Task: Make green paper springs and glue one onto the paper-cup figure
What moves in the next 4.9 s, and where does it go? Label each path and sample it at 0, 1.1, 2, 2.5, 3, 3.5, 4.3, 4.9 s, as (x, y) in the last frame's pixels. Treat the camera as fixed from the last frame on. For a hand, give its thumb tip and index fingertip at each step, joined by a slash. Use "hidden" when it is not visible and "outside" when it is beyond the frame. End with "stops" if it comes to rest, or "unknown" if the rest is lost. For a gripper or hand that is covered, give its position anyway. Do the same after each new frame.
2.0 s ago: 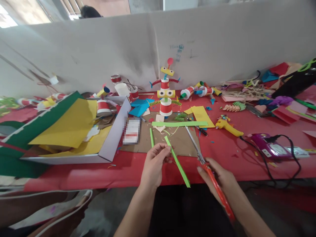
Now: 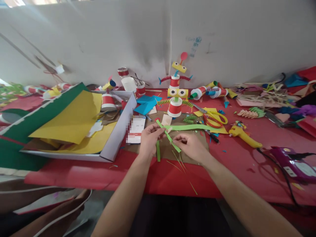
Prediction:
narrow green paper strip: (169, 137) (161, 137) (176, 112) (170, 115) (169, 116) (168, 117) (184, 147) (189, 146)
narrow green paper strip: (158, 149) (158, 135) (174, 109) (168, 114) (167, 115) (167, 116) (184, 150) (185, 146)
left hand: (166, 128)/(163, 127) (146, 119)/(144, 121) (185, 123)/(184, 123) (179, 120)/(178, 122) (178, 120)/(176, 119) (173, 117)/(174, 117) (189, 133)/(186, 134) (190, 133)/(189, 132)
right hand: (175, 138)/(173, 139) (178, 154)/(177, 156) (185, 125)/(186, 128) (182, 129)/(184, 129) (182, 128)/(181, 128) (181, 131)/(180, 130) (215, 190)/(213, 171) (190, 154)/(190, 147)

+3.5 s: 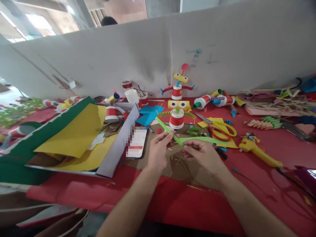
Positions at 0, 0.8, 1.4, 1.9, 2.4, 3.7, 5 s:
yellow hot glue gun: (257, 149) (257, 149) (257, 149) (257, 149) (258, 144) (224, 188) (261, 161)
narrow green paper strip: (169, 132) (188, 166) (193, 164) (204, 157) (194, 168) (190, 169) (205, 142)
narrow green paper strip: (168, 130) (187, 168) (188, 162) (201, 152) (199, 154) stops
left hand: (174, 132)/(175, 132) (192, 149)/(189, 150) (193, 149)/(193, 147) (186, 139)/(183, 142) (187, 166)/(188, 165) (183, 171)/(188, 169) (192, 147)/(194, 148)
right hand: (183, 147)/(182, 145) (227, 223)/(224, 197) (194, 174)/(195, 165) (236, 161)/(225, 148) (263, 153)/(262, 143) (221, 195)/(218, 197) (217, 153)/(218, 141)

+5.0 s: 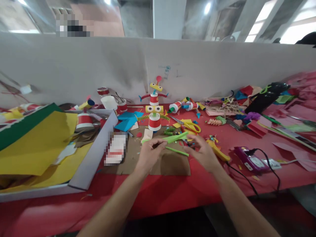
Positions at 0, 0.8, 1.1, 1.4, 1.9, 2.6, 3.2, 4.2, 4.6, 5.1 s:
yellow hot glue gun: (215, 148) (215, 148) (215, 148) (215, 148) (213, 146) (226, 161) (202, 174) (196, 172) (214, 162) (212, 152)
narrow green paper strip: (175, 138) (168, 141) (166, 138) (161, 138) (177, 157) (177, 169) (172, 165) (172, 166) (174, 165) (179, 142)
left hand: (167, 143)/(168, 144) (159, 143)/(162, 145) (155, 137)/(156, 135) (162, 139)/(162, 138) (172, 160)/(175, 161) (167, 172)/(169, 171) (163, 167)/(165, 169) (164, 170)/(167, 170) (163, 169)/(166, 171) (172, 151)/(171, 152)
right hand: (186, 146)/(186, 137) (169, 140)/(170, 140) (175, 136)/(175, 137) (174, 139)/(173, 138) (215, 151)/(216, 143) (220, 166)/(218, 169) (198, 180)/(202, 197) (191, 175)/(198, 194) (208, 165)/(210, 167) (179, 148)/(178, 145)

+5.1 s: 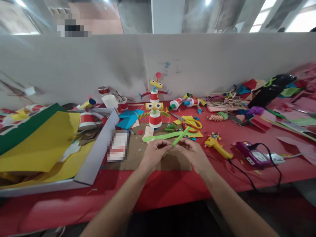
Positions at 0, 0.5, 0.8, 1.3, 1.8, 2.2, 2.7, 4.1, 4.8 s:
yellow hot glue gun: (216, 145) (216, 145) (216, 145) (216, 145) (216, 145) (216, 145) (216, 145) (190, 161) (200, 156)
narrow green paper strip: (180, 138) (168, 142) (170, 142) (154, 147) (137, 151) (148, 148) stops
narrow green paper strip: (175, 146) (175, 146) (175, 146) (176, 147) (178, 151) (174, 151) (176, 151) (171, 154) (176, 152)
left hand: (173, 147)/(172, 148) (159, 148)/(159, 149) (159, 147)/(160, 148) (145, 148)/(147, 149) (162, 144)/(165, 139) (166, 148)/(167, 148) (166, 151)/(170, 151) (165, 155)/(165, 156) (165, 155)/(166, 157)
right hand: (180, 144)/(178, 141) (191, 133)/(190, 133) (165, 144)/(165, 145) (181, 149)/(181, 147) (192, 155)/(189, 155) (186, 152)/(185, 151) (185, 151)/(182, 147) (186, 166)/(188, 172) (194, 161)/(195, 161)

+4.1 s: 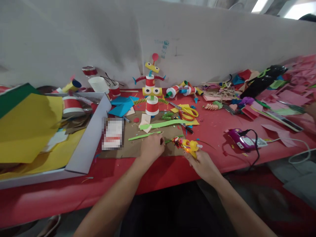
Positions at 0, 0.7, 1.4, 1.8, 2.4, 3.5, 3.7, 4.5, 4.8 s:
yellow hot glue gun: (190, 146) (198, 142) (184, 148) (186, 145) (211, 129) (214, 131) (214, 131) (211, 129) (217, 127)
narrow green paper strip: (168, 141) (173, 139) (172, 139) (171, 139) (172, 133) (174, 131) (170, 134) (167, 134) (169, 136)
left hand: (162, 143)/(162, 144) (162, 142)/(163, 144) (157, 148)/(162, 146) (158, 149)/(162, 147) (160, 142)/(163, 145) (165, 134)/(161, 125) (168, 134)/(167, 132) (166, 138)/(169, 138) (168, 141)/(170, 138)
right hand: (184, 151)/(185, 157) (191, 147)/(191, 147) (180, 152)/(179, 151) (183, 150)/(182, 150) (207, 130)/(211, 124) (187, 131)/(185, 132) (181, 135)/(180, 134) (213, 134)/(215, 128) (210, 134)/(215, 129)

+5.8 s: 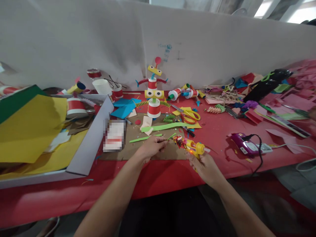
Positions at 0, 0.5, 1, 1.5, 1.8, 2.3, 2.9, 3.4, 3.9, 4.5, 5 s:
yellow hot glue gun: (194, 147) (197, 143) (210, 135) stops
narrow green paper strip: (144, 138) (144, 138) (144, 138) (144, 138) (150, 138) (159, 121) (160, 114) (169, 115) (180, 116) (177, 115) (175, 113)
narrow green paper strip: (170, 138) (170, 138) (166, 139) (148, 122) (137, 121) (142, 122) (156, 119) (156, 125) (150, 121) (147, 121) (149, 118)
left hand: (171, 143)/(171, 146) (170, 142)/(171, 144) (168, 138)/(170, 145) (150, 125)/(152, 129) (145, 124)/(147, 122) (157, 123)/(161, 134) (165, 121)/(168, 124) (166, 127)/(168, 129) (166, 126)/(165, 125) (161, 122)/(161, 123) (164, 126)/(161, 123)
right hand: (186, 154)/(189, 161) (191, 147)/(192, 153) (191, 136)/(191, 128) (171, 125)/(169, 126) (161, 137)/(158, 137) (163, 129)/(160, 130) (166, 123)/(167, 119) (174, 116)/(174, 119) (166, 121)/(164, 123) (164, 124)/(163, 126) (164, 124)/(165, 128)

